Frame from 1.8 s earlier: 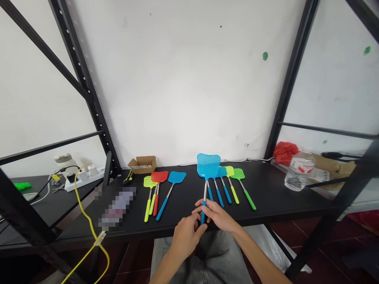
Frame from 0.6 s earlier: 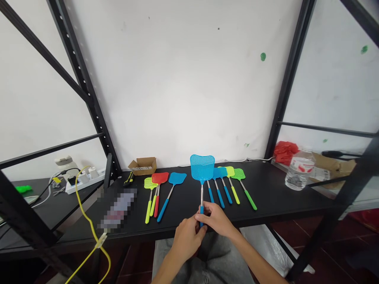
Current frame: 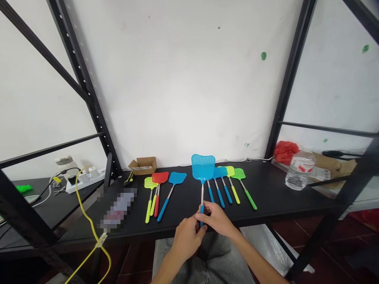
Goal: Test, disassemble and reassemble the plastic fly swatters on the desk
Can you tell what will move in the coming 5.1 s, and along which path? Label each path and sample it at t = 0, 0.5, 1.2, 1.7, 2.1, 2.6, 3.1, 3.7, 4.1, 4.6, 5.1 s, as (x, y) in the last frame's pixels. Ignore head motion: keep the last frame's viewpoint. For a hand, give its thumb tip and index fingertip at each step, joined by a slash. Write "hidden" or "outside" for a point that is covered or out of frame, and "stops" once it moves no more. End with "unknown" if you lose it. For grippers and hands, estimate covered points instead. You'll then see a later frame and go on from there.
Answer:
blue fly swatter: (174, 185) (174, 185) (174, 185) (174, 185) (174, 185) (174, 185) (174, 185) (174, 185) (174, 185) (175, 187) (198, 175)
left hand: (203, 226)/(201, 230) (202, 226)/(202, 227) (204, 222)/(205, 225) (205, 217)/(205, 227) (200, 213)/(205, 217) (202, 215)/(205, 221) (202, 216)/(205, 224) (202, 217)/(204, 226) (178, 208)/(178, 201) (168, 209)/(170, 197) (182, 205)/(189, 194)
right hand: (197, 215)/(199, 215) (197, 215)/(199, 215) (200, 212)/(196, 214) (201, 206)/(198, 199) (201, 207)/(203, 189) (204, 203)/(203, 197) (202, 205)/(198, 200) (203, 202)/(200, 196) (203, 204)/(199, 201) (203, 204)/(198, 202) (211, 192)/(203, 191)

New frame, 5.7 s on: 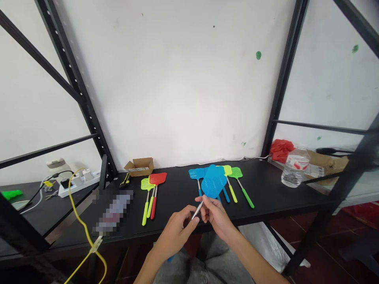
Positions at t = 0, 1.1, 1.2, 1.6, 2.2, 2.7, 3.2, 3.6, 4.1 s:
blue fly swatter: (207, 196) (201, 200) (201, 200) (202, 205) (205, 200) (209, 196) (206, 198) (222, 184) (225, 183)
left hand: (199, 216)/(201, 218) (197, 213)/(199, 224) (197, 213)/(198, 223) (199, 214)/(199, 226) (199, 212)/(199, 226) (197, 214)/(194, 229) (198, 212)/(198, 226) (198, 216)/(190, 232) (198, 215)/(191, 231)
right hand: (204, 196)/(196, 201) (203, 199)/(195, 204) (202, 201)/(197, 206) (198, 208)/(197, 212) (201, 202)/(201, 203) (204, 198)/(204, 200) (200, 202)/(195, 212) (218, 185)/(214, 192) (221, 183)/(218, 189)

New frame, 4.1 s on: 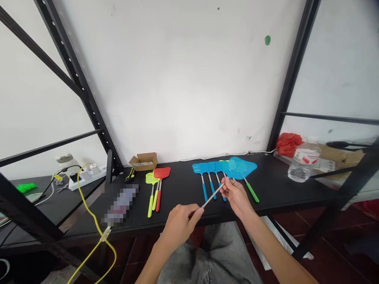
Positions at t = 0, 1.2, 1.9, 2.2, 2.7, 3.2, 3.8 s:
blue fly swatter: (230, 177) (223, 173) (225, 171) (225, 171) (232, 167) (244, 164) (249, 163)
left hand: (202, 209)/(196, 224) (204, 208)/(205, 224) (204, 208)/(199, 223) (204, 209)/(199, 224) (206, 211)/(201, 227) (207, 214)/(202, 230) (202, 214)/(195, 228)
right hand: (225, 177)/(222, 183) (205, 194)/(203, 204) (208, 190)/(205, 200) (209, 189)/(206, 199) (219, 180)/(215, 189) (231, 174)/(227, 182) (236, 172)/(232, 177)

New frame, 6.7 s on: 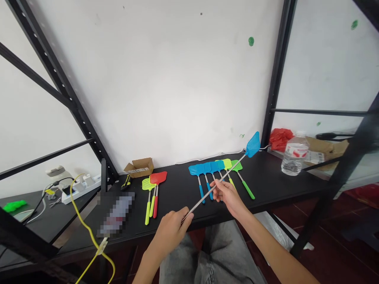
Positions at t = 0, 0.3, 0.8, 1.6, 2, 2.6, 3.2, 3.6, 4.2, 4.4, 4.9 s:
blue fly swatter: (247, 153) (246, 154) (248, 152) (252, 151) (254, 152) (251, 155) (252, 150) (267, 145) (272, 160) (264, 167) (252, 176)
left hand: (192, 214)/(187, 225) (194, 215)/(192, 223) (193, 214)/(190, 226) (192, 214)/(187, 227) (192, 214)/(186, 228) (191, 214)/(186, 224) (193, 213)/(189, 223) (187, 213)/(181, 226) (159, 207)/(159, 210) (144, 198)/(144, 194) (172, 195)/(176, 198)
right hand: (216, 180)/(211, 188) (203, 194)/(197, 204) (210, 186)/(204, 197) (219, 178)/(214, 187) (223, 175)/(219, 184) (221, 177)/(216, 185) (207, 187)/(202, 199) (222, 175)/(218, 184) (233, 171)/(229, 175) (237, 168)/(232, 173) (224, 177)/(217, 180)

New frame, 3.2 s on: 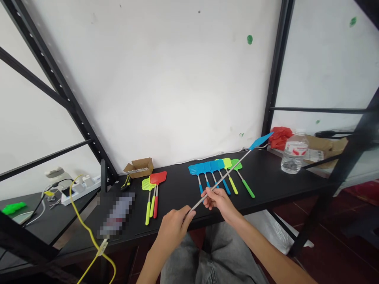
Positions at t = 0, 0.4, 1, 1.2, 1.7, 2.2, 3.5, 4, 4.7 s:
blue fly swatter: (252, 148) (267, 144) (272, 158) (264, 165) (252, 175) (247, 177) (244, 173) (236, 174) (233, 174)
left hand: (193, 212)/(189, 222) (187, 212)/(181, 226) (159, 207)/(159, 210) (144, 198)/(144, 194) (172, 195)/(177, 198) (160, 193)/(162, 197) (159, 192)/(161, 199) (149, 192)/(148, 196) (134, 193)/(140, 195)
right hand: (207, 187)/(202, 198) (222, 174)/(218, 183) (233, 170)/(229, 174) (237, 167)/(232, 172) (224, 176)/(217, 179) (220, 180)/(211, 181) (225, 175)/(217, 179) (228, 173)/(220, 176) (241, 169)/(230, 171)

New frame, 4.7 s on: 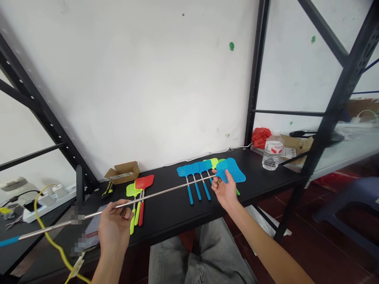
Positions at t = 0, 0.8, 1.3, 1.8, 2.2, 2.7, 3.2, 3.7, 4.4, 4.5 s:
blue fly swatter: (219, 174) (236, 171) (222, 177) (236, 170) (230, 173) (225, 174) (230, 174) (223, 178) (227, 175) (227, 175)
left hand: (115, 202)/(122, 203) (109, 207)/(117, 214) (134, 202)/(145, 208) (110, 204)/(119, 214) (125, 203)/(130, 221) (137, 200)/(140, 220) (129, 204)/(131, 222) (146, 204)/(147, 224) (153, 204)/(150, 226) (153, 204)/(151, 226)
right hand: (226, 169)/(216, 172) (244, 165)/(236, 171) (229, 172)/(217, 176) (243, 165)/(232, 169) (237, 168)/(226, 174) (233, 168)/(222, 173) (239, 168)/(226, 172) (231, 173)/(217, 177) (235, 169)/(224, 175) (236, 169)/(224, 176)

